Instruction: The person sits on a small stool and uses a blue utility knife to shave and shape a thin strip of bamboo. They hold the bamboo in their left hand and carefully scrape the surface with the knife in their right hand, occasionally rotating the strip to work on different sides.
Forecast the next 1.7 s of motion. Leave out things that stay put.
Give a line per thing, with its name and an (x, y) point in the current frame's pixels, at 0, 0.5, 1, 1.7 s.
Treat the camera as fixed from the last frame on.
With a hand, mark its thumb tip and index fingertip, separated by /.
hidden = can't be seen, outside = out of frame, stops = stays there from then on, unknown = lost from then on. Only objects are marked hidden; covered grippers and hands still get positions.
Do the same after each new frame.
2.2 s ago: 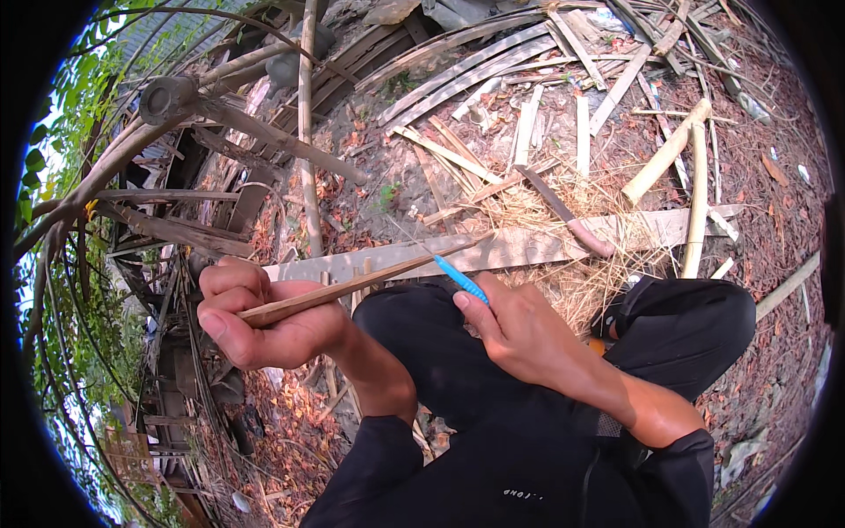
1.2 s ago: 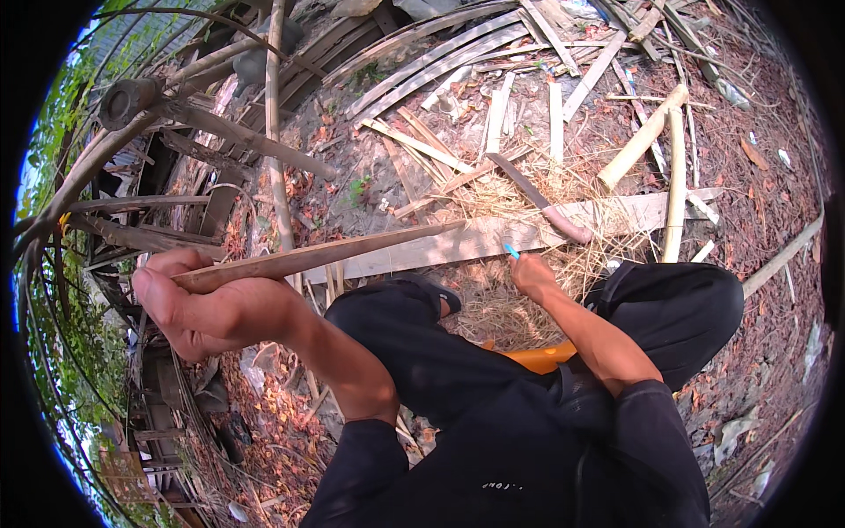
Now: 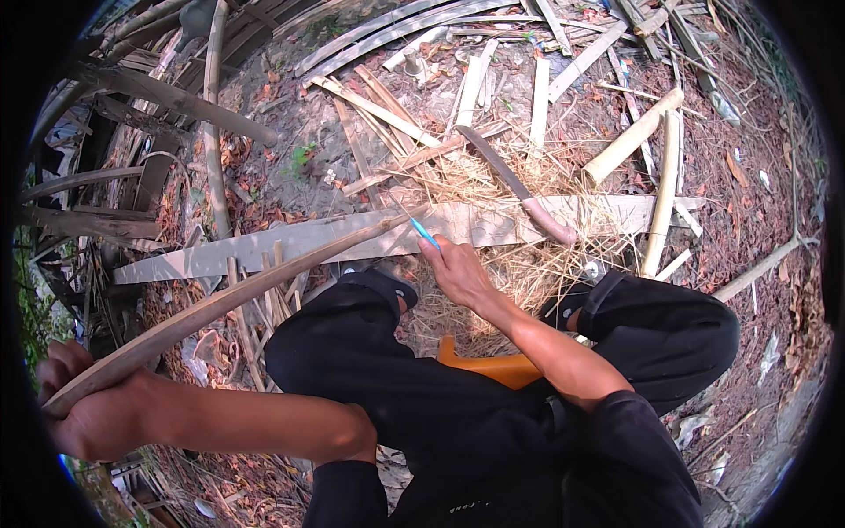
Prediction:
long brown bamboo strip: (264, 281) (243, 288) (270, 293) (185, 351)
blue utility knife: (421, 230) (475, 246) (428, 239) (440, 230)
right hand: (425, 241)/(439, 258) (467, 255)/(481, 268) (426, 247)/(436, 254) (444, 239)/(456, 260)

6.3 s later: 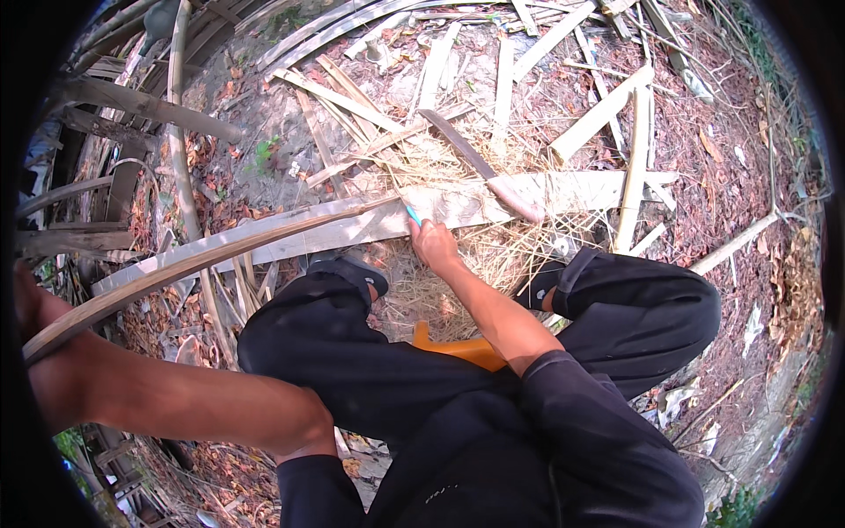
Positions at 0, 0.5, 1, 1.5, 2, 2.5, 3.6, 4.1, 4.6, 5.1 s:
long brown bamboo strip: hidden hidden (213, 275) (110, 289) (65, 368) (71, 337) (303, 302) (362, 248) (325, 275) (349, 287)
blue utility knife: (411, 213) (422, 218) (418, 225) (377, 163) (68, 380) (72, 363) (485, 200) (379, 341) (468, 204) (390, 393)
right hand: (411, 220)/(424, 230) (418, 229)/(433, 237) (415, 237)/(429, 243) (391, 192)/(397, 193) (142, 467)/(137, 434) (149, 432)/(158, 403) (480, 282)/(487, 288) (396, 373)/(422, 354) (472, 232)/(485, 230) (405, 418)/(428, 392)

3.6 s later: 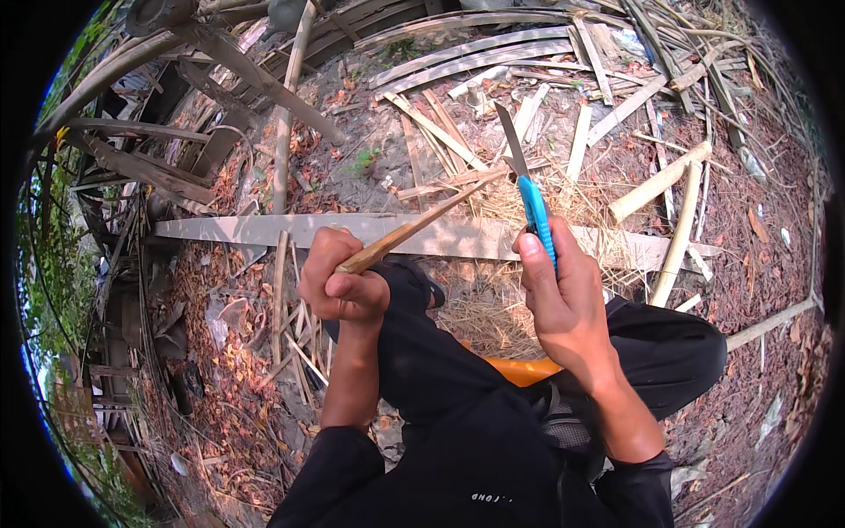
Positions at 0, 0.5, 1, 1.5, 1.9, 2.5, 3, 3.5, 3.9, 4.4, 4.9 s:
long brown bamboo strip: (422, 222) (455, 218) (429, 226) (438, 243) (460, 235) (439, 236) (432, 233) (431, 232) (434, 237) (428, 220) (383, 275)
blue utility knife: (531, 201) (444, 289) (528, 231) (440, 328) (509, 257) (536, 266) (420, 303) (492, 256) (455, 263) (511, 227) (428, 286)
left hand: (344, 288)/(354, 241) (399, 256)/(396, 259) (354, 269)/(357, 252) (391, 300)/(381, 296) (403, 283)/(393, 280) (367, 267)/(362, 272) (375, 280)/(369, 278) (383, 274)/(371, 271) (362, 285)/(363, 279) (348, 263)/(343, 243) (211, 408)/(229, 338)
right hand: (520, 245)/(525, 259) (449, 315)/(471, 307) (527, 251)/(537, 254) (445, 348)/(467, 336) (503, 269)/(515, 274) (525, 268)/(536, 280) (424, 325)/(451, 321) (492, 271)/(507, 282) (454, 276)/(474, 281) (509, 236)/(518, 250) (431, 307)/(454, 298)

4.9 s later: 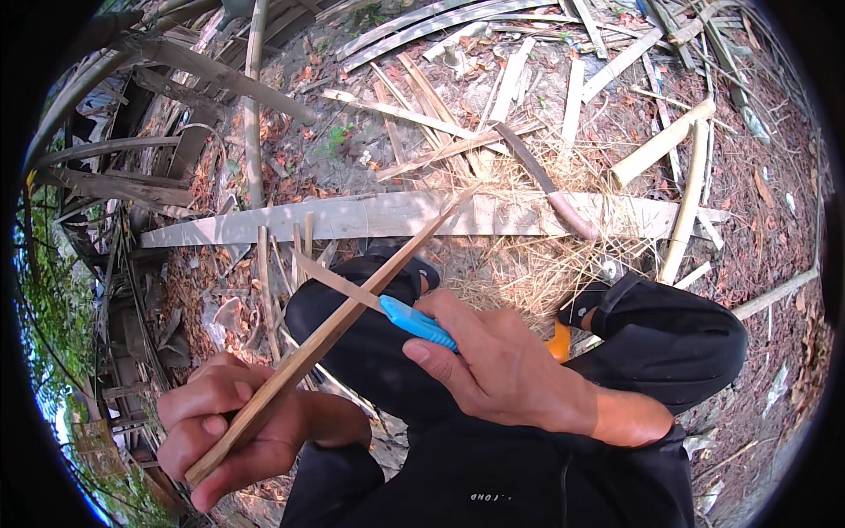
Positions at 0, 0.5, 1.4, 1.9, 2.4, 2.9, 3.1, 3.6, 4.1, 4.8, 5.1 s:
long brown bamboo strip: (346, 317) (328, 340) (329, 298) (206, 346) (207, 399) (231, 374) (270, 353) (272, 337) (205, 389) (219, 376) (244, 377)
blue utility knife: (407, 318) (390, 339) (474, 238) (326, 334) (348, 356) (414, 326) (353, 337) (478, 232) (264, 390) (284, 434) (337, 391)
left hand: (192, 514)/(186, 430) outside/(164, 455) (121, 509)/(125, 401) unknown
right hand: (412, 348)/(442, 327) (406, 362)/(431, 341) (477, 250)/(491, 253) (352, 379)/(375, 355) (367, 411)/(402, 399) (411, 376)/(451, 365) (385, 371)/(421, 363) (483, 245)/(496, 253) (320, 444)/(352, 426) (310, 489)/(326, 457) (353, 427)/(374, 406)

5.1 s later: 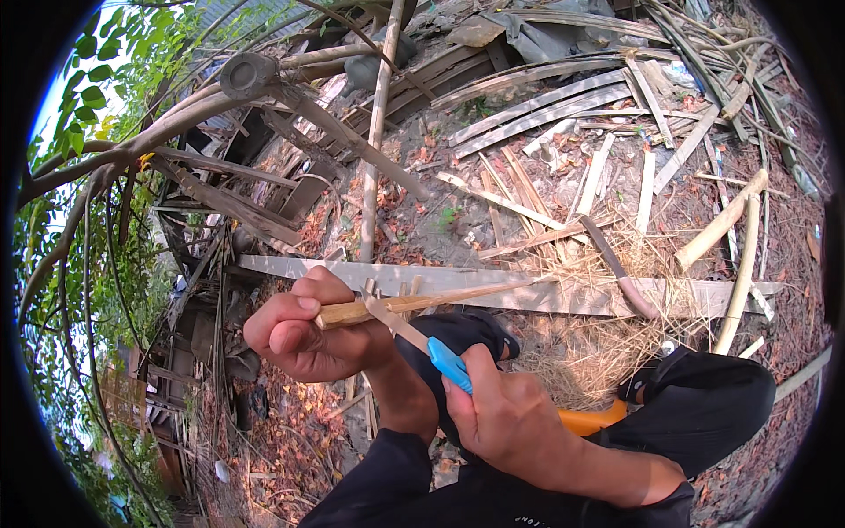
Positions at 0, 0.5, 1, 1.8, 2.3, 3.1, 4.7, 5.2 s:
long brown bamboo strip: (425, 301) (408, 323) (438, 328) (439, 281) (430, 288) (434, 283) hidden hidden
blue utility knife: (445, 359) (525, 336) (525, 343) (545, 322) (528, 288) (564, 284) (580, 280) (574, 315)
left hand: (262, 327)/(288, 300) (239, 385)/(281, 342) (245, 397)/(286, 359) (225, 262)/(263, 250) (275, 245)/(260, 263) (261, 277)/(264, 273) unknown
right hand: (447, 388)/(466, 374) (524, 371)/(539, 368) (509, 380)/(527, 382) (540, 342)/(555, 350) (524, 309)/(535, 315) (563, 302)/(575, 306) (579, 301)/(586, 307) (635, 303)/(642, 290)

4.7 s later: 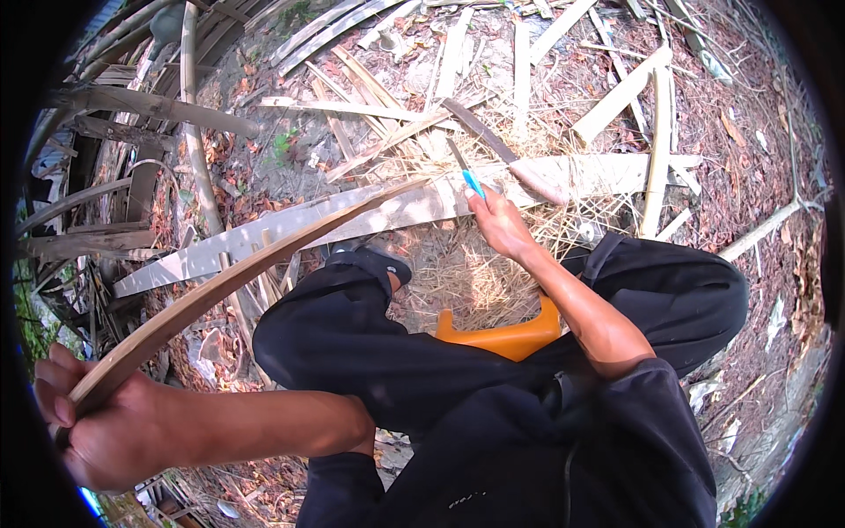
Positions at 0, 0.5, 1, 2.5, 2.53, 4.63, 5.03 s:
long brown bamboo strip: hidden hidden (233, 295) (236, 270) (236, 268) (250, 314) (235, 319)
blue utility knife: (471, 182) (478, 233) stops
machete with pinkish handle: (504, 154) (509, 152) (453, 169) (434, 142) (431, 152) (421, 247) (443, 242)
right hand: (471, 205)/(481, 208) (537, 189)/(543, 174) (475, 263)/(480, 264) (477, 265)/(484, 282) (479, 265)/(484, 281) (454, 291)/(482, 301) (478, 250)/(503, 290)

